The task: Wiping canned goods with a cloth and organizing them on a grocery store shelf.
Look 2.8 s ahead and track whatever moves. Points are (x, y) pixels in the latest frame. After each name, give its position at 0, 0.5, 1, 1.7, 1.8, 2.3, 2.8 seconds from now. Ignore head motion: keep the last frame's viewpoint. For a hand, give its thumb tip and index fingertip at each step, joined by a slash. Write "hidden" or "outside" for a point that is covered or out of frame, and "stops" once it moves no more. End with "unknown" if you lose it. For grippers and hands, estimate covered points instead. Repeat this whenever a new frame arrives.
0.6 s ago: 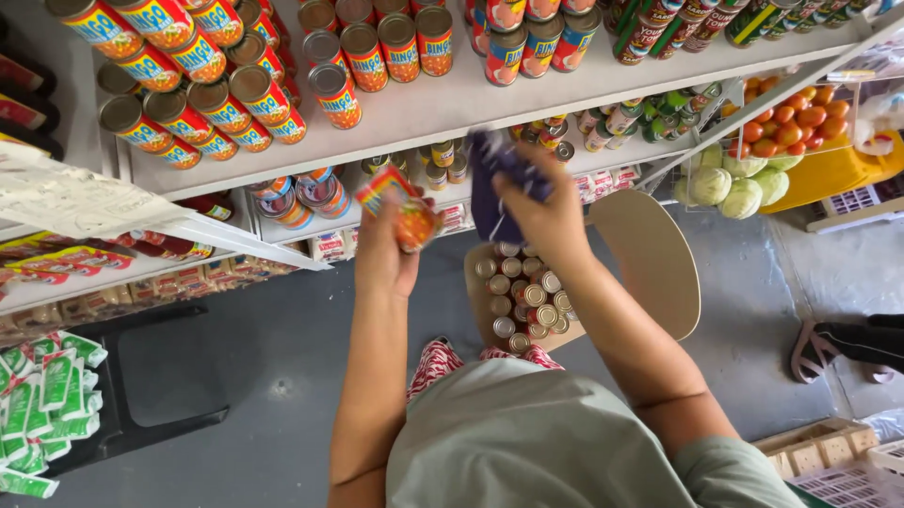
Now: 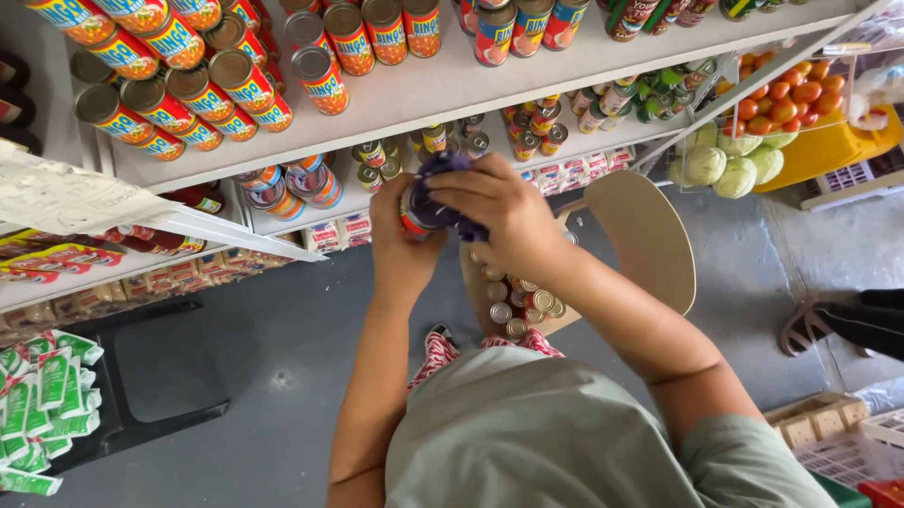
orange and red Bingo can: (417, 214) (411, 216) (432, 225) (422, 185) (428, 192) (430, 173) (433, 185)
dark purple cloth: (449, 198) (441, 208) (465, 179) (478, 159) (454, 149) (471, 199) (471, 194)
left hand: (437, 230)/(416, 181) (434, 224)/(416, 185) (396, 199)/(421, 184) (447, 190)/(417, 157) (485, 209)/(448, 148) (450, 195)/(429, 151) (452, 214)/(433, 170)
right hand: (466, 220)/(430, 195) (464, 235)/(423, 210) (447, 198)/(473, 152) (477, 169)/(491, 130) (442, 186)/(430, 157) (468, 204)/(444, 170) (466, 175)/(446, 139)

